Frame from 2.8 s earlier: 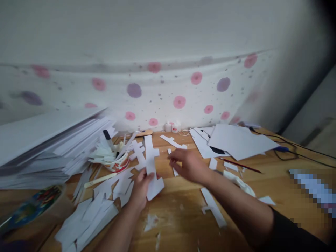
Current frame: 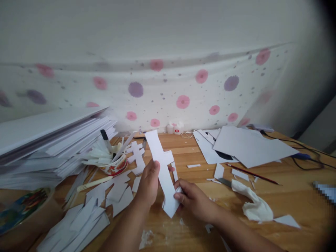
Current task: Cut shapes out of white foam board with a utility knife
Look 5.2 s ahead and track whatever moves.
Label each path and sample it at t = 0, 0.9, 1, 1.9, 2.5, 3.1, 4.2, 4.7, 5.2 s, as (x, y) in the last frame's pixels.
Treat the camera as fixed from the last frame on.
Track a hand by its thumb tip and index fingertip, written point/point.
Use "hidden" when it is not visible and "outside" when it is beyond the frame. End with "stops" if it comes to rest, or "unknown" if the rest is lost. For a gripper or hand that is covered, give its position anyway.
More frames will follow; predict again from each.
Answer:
white gun-shaped foam board cutout: (162, 172) (163, 173) (163, 173) (162, 179) (168, 175) (169, 170) (164, 168) (165, 168) (165, 165)
white gun-shaped foam board cutout: (164, 170) (164, 171) (165, 172) (165, 178) (171, 174) (172, 169) (167, 166) (168, 167) (168, 164)
left hand: (158, 158)/(163, 155) (151, 157)/(151, 159) (151, 156)/(151, 159) (158, 164)/(166, 157) (170, 176)/(179, 168) (174, 175)/(176, 167) (164, 164)/(171, 161) (163, 168)/(172, 162) (162, 163)/(174, 157)
right hand: (173, 194)/(176, 195) (177, 192)/(176, 194) (176, 193)/(176, 194) (177, 199)/(177, 200) (183, 196)/(178, 195) (180, 198)/(168, 180) (179, 229)/(170, 180) (175, 232)/(168, 181) (172, 227)/(170, 179)

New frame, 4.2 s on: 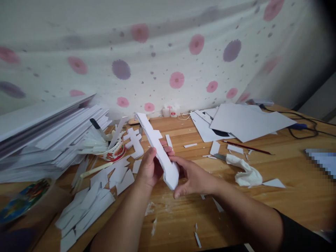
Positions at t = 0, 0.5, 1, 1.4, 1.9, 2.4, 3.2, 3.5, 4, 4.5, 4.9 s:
white gun-shaped foam board cutout: (157, 150) (158, 151) (157, 148) (156, 150) (156, 153) (158, 147) (155, 141) (156, 143) (162, 142) (165, 141) (169, 140)
white gun-shaped foam board cutout: (160, 149) (160, 149) (160, 147) (159, 149) (157, 152) (160, 146) (157, 140) (159, 142) (165, 141) (167, 140) (171, 140)
utility knife blade wrapped in white tissue: (239, 165) (239, 165) (239, 165) (239, 165) (239, 165) (239, 165) (239, 165) (239, 165) (239, 165) (235, 163) (233, 151)
left hand: (155, 147)/(164, 144) (154, 151)/(165, 145) (153, 147)/(167, 140) (147, 142)/(163, 142) (147, 143)/(162, 147) (150, 144)/(169, 144) (163, 154)/(172, 150) (163, 152)/(172, 149) (171, 157)/(177, 152) (177, 162)/(180, 156) (179, 161)/(179, 155)
right hand: (173, 202)/(164, 161) (170, 205)/(162, 163) (167, 200)/(164, 161) (171, 195)/(166, 159) (170, 179)/(164, 162) (172, 170)/(173, 169) (177, 175)/(176, 151) (175, 180)/(175, 155) (178, 181)/(179, 150) (242, 165)/(240, 159) (236, 154)/(232, 149)

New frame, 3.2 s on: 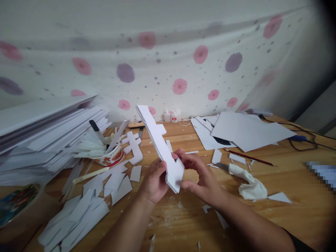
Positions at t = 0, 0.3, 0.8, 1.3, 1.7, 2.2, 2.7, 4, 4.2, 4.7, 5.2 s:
white gun-shaped foam board cutout: (159, 148) (160, 150) (166, 148) (169, 148) (173, 147) (174, 147) (173, 149) (179, 151) (181, 151) (182, 153) (181, 159)
white gun-shaped foam board cutout: (161, 146) (163, 148) (169, 147) (172, 147) (176, 147) (177, 147) (175, 149) (181, 151) (183, 151) (184, 153) (184, 159)
utility knife blade wrapped in white tissue: (243, 174) (243, 174) (243, 174) (238, 173) (237, 162) (195, 164) (184, 165) (189, 171) (191, 171) (192, 170) (211, 149)
left hand: (167, 162)/(176, 158) (167, 160)/(175, 156) (176, 165)/(180, 160) (182, 171)/(184, 164) (184, 171)/(182, 164) (184, 170)/(182, 165) (183, 168)/(180, 167) (190, 177)/(186, 171) (191, 178)/(186, 173) (190, 177)/(187, 172) (192, 179)/(190, 177)
right hand: (181, 185)/(180, 159) (179, 191)/(180, 164) (182, 193)/(183, 158) (246, 176)/(242, 169) (240, 164)/(236, 159) (206, 164)/(196, 154) (189, 168)/(185, 159) (195, 175)/(189, 167) (197, 173)/(190, 165) (198, 173)/(192, 163) (217, 152)/(210, 147)

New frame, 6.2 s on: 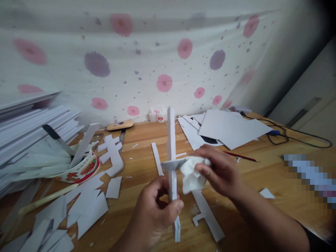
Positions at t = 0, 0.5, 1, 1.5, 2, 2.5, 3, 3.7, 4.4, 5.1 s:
utility knife blade wrapped in white tissue: (190, 166) (175, 186) (190, 167) (183, 174) (186, 173) (181, 183) (179, 186) (179, 188) (187, 171) (184, 179)
left hand: (180, 200)/(178, 191) (178, 194)/(175, 188) (180, 198)/(176, 192) (182, 201)/(180, 191) (184, 203)/(181, 194) (182, 201)/(180, 191) (181, 201)/(179, 197) (178, 198)/(173, 196) (179, 202)/(177, 193) (178, 198)/(175, 193)
right hand: (196, 167)/(190, 160) (181, 189)/(176, 181) (195, 170)/(189, 163) (189, 178)/(183, 172) (194, 174)/(188, 169) (186, 186)/(180, 179) (187, 187)/(180, 180) (186, 189)/(179, 183) (191, 175)/(186, 171) (190, 179)/(186, 177)

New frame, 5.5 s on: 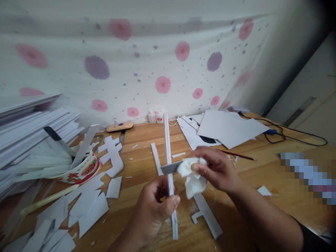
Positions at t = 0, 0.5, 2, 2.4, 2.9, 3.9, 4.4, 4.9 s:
white gun-shaped foam board cutout: (169, 175) (174, 177) (169, 172) (175, 176) stops
white gun-shaped foam board cutout: (171, 175) (178, 177) (172, 173) (178, 177) (178, 177) stops
utility knife blade wrapped in white tissue: (188, 167) (190, 161) (189, 158) (197, 147) (194, 153) (208, 137) (216, 138) (213, 128)
left hand: (178, 197)/(176, 192) (181, 203)/(178, 196) (176, 194)/(173, 191) (179, 202)/(177, 197) (179, 205)/(178, 199) (179, 208)/(178, 202) unknown
right hand: (192, 166)/(189, 164) (194, 159)/(192, 157) (192, 158)/(190, 153) (199, 149)/(198, 144) (198, 153)/(196, 149) (212, 137)/(209, 135) (220, 137)/(215, 134) (219, 126)/(212, 127)

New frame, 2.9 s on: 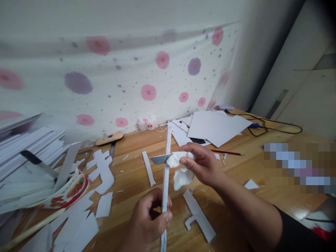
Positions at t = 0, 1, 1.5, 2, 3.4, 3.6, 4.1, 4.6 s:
white gun-shaped foam board cutout: (165, 185) (169, 187) (166, 187) (162, 187) (148, 194) (145, 209) (148, 204) (150, 185)
white gun-shaped foam board cutout: (167, 185) (171, 187) (169, 186) (166, 186) (154, 188) (154, 196) (156, 196) (158, 179)
utility knife blade wrapped in white tissue: (175, 160) (189, 142) (196, 142) (196, 131) (181, 166) stops
right hand: (180, 159)/(178, 155) (192, 142)/(191, 139) (199, 141)/(196, 137) (201, 129)/(196, 130) (152, 205)/(154, 198) (151, 217)/(156, 208) (152, 224)/(155, 208) (160, 187)/(159, 192)

